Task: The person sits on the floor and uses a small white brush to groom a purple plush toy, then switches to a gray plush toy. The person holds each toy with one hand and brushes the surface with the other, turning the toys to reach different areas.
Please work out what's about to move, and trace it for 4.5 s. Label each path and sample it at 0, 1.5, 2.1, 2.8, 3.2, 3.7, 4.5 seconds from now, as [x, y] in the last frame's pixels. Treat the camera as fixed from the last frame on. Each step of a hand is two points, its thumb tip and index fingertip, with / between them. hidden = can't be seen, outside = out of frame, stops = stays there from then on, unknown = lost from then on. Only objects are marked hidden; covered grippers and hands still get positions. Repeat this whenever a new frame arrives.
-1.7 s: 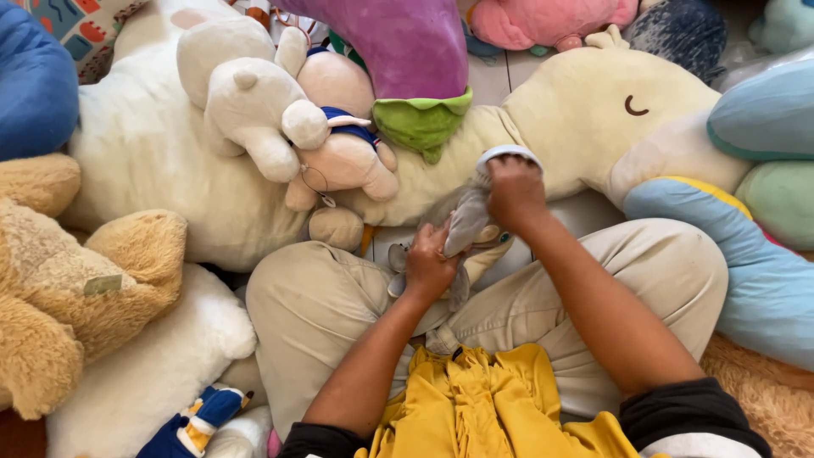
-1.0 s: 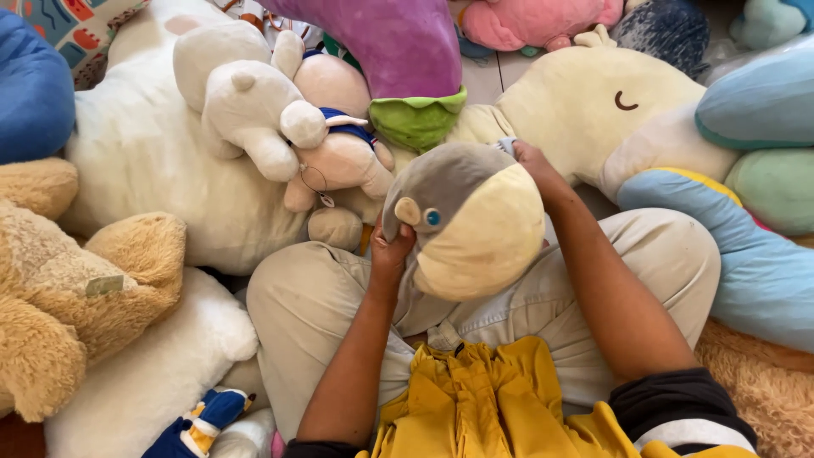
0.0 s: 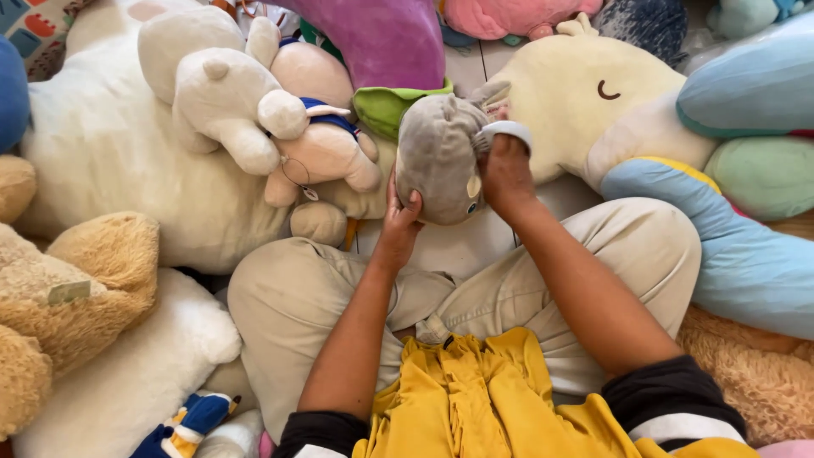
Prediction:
gray and cream plush toy: [441, 158] [437, 163] [432, 182] [427, 187] [429, 186] [433, 182] [431, 202]
small white brush: [501, 136] [438, 201] [491, 152] [445, 182] [441, 188] [430, 197] [492, 141]
left hand: [419, 187]/[395, 159] [397, 201]/[383, 181] [409, 221]/[399, 177] [408, 200]/[408, 194] [406, 201]/[405, 194] [408, 202]/[409, 195] [404, 205]/[406, 201]
right hand: [477, 151]/[496, 121] [418, 214]/[409, 186] [474, 175]/[476, 150] [433, 195]/[415, 171] [428, 201]/[411, 172] [420, 211]/[401, 188] [477, 159]/[475, 121]

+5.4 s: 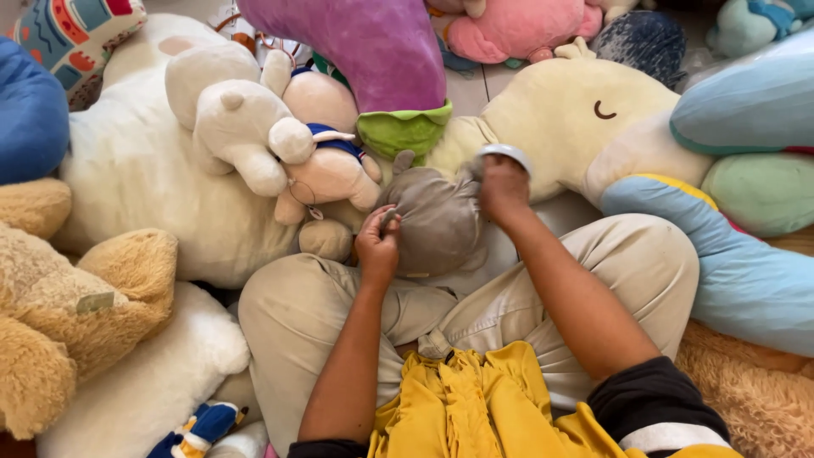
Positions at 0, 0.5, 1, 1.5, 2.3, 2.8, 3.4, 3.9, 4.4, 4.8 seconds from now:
gray and cream plush toy: [434, 221] [436, 228] [445, 256] [434, 234] [441, 253] [440, 256] [441, 251] [441, 251] [444, 247] [437, 259]
small white brush: [500, 159] [486, 168] [462, 184] [482, 168] [470, 189] [458, 197] [429, 223] [430, 220] [422, 227] [439, 217]
left hand: [395, 218]/[399, 218] [373, 213]/[374, 210] [453, 229]/[424, 180] [386, 179]/[373, 151] [403, 212]/[439, 205] [402, 214]/[426, 211] [401, 207]/[424, 204] [400, 207]/[419, 202] [403, 212]/[422, 207] [401, 213]/[425, 211]
right hand: [488, 180]/[487, 160] [466, 178]/[470, 162] [439, 221]/[450, 201] [450, 198]/[469, 146] [458, 208]/[450, 171] [450, 214]/[433, 182] [418, 247]/[401, 226] [417, 243]/[405, 226] [409, 245]/[392, 226] [418, 233]/[404, 220]

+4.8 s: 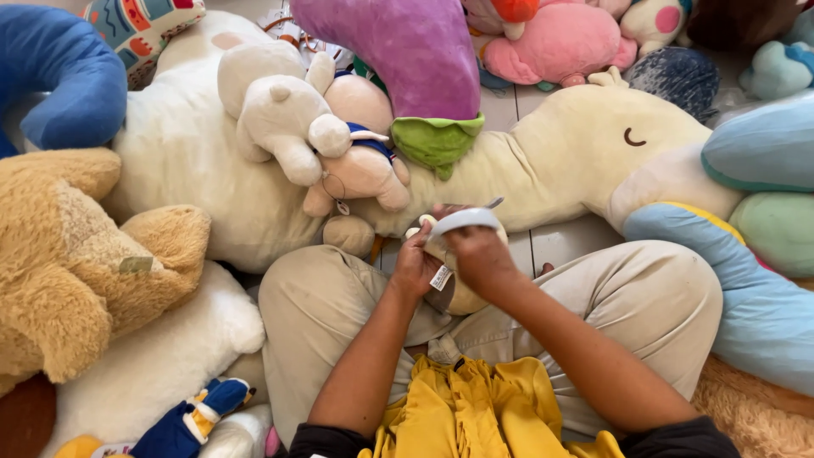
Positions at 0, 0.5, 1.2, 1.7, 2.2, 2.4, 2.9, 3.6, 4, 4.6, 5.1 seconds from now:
gray and cream plush toy: [455, 265] [460, 259] [458, 265] [460, 266] [460, 266] [461, 260] [462, 265] [449, 266] [454, 276] [477, 213] [479, 212]
small white brush: [464, 223] [454, 228] [475, 215] [477, 217] [481, 212] [501, 196] [473, 217] [477, 220] [497, 243] [503, 208] [555, 191]
left hand: [425, 216]/[449, 217] [431, 215]/[453, 217] [434, 216]/[456, 217] [430, 212]/[452, 214] [434, 217]/[453, 217] [433, 217]/[455, 219] [427, 211]/[449, 214] [432, 216]/[421, 212] [449, 228]/[444, 219] [426, 218]/[431, 220] [413, 223]/[417, 225]
right hand: [442, 236]/[429, 221] [446, 250]/[433, 240] [474, 242]/[459, 229] [476, 245]/[462, 236] [478, 237]/[464, 226] [496, 223]/[481, 188] [460, 237]/[444, 220] [453, 231]/[473, 235] [463, 257]/[490, 229] [496, 220]/[493, 185] [541, 197]/[545, 163]

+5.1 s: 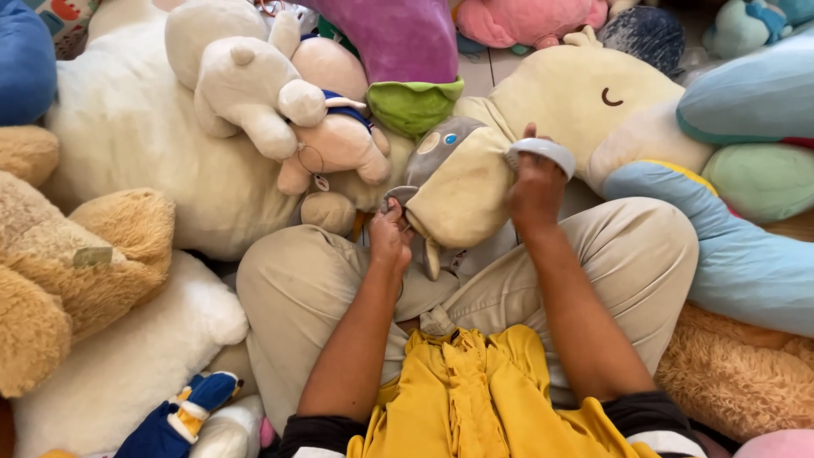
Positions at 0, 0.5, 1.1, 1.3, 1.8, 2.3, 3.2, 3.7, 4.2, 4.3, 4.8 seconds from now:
gray and cream plush toy: [460, 183] [457, 190] [459, 178] [458, 182] [458, 180] [452, 184] [447, 197] [434, 220] [432, 207] [434, 202] [414, 209]
small white brush: [539, 155] [538, 163] [468, 199] [471, 180] [460, 182] [477, 187] [509, 165] [494, 177] [485, 185] [506, 178] [470, 189]
left hand: [394, 199]/[398, 201] [394, 200]/[399, 202] [398, 198]/[402, 201] [394, 199]/[398, 203] [393, 200]/[398, 203] [384, 200]/[391, 202] [406, 196]/[385, 171] [415, 194]/[402, 191] [408, 202]/[395, 217] [395, 197]/[384, 209] [356, 193]/[340, 204]
right hand: [525, 163]/[528, 127] [525, 170]/[526, 137] [461, 198]/[449, 178] [460, 191]/[446, 171] [453, 193]/[437, 177] [463, 188]/[448, 172] [498, 188]/[503, 166] [480, 197]/[489, 166] [468, 199]/[467, 178] [494, 195]/[498, 166] [462, 205]/[460, 196]

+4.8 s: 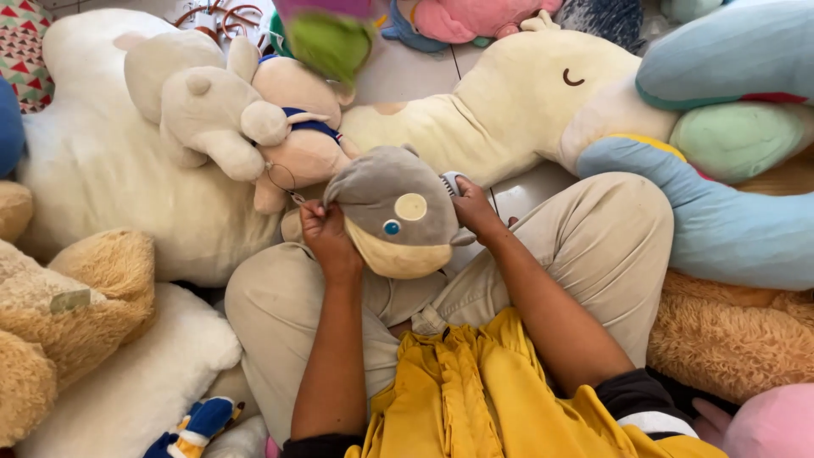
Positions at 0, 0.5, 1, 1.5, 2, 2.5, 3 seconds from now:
gray and cream plush toy: [397, 211] [413, 220] [422, 182] [422, 161] [432, 165] [435, 169] [434, 185]
small white brush: [452, 184] [471, 187] [452, 121] [416, 183] [413, 182] [413, 181] [427, 166]
left hand: [337, 203]/[321, 215] [341, 196]/[347, 192] [412, 201]/[358, 183] [398, 185]/[367, 173] [390, 180]/[381, 180] [394, 192]/[383, 188] [407, 209]/[388, 188]
right hand: [445, 201]/[442, 192] [452, 205]/[457, 188] [430, 153]/[447, 132] [398, 208]/[382, 173] [393, 194]/[384, 172] [394, 194]/[386, 181] [417, 177]/[413, 172]

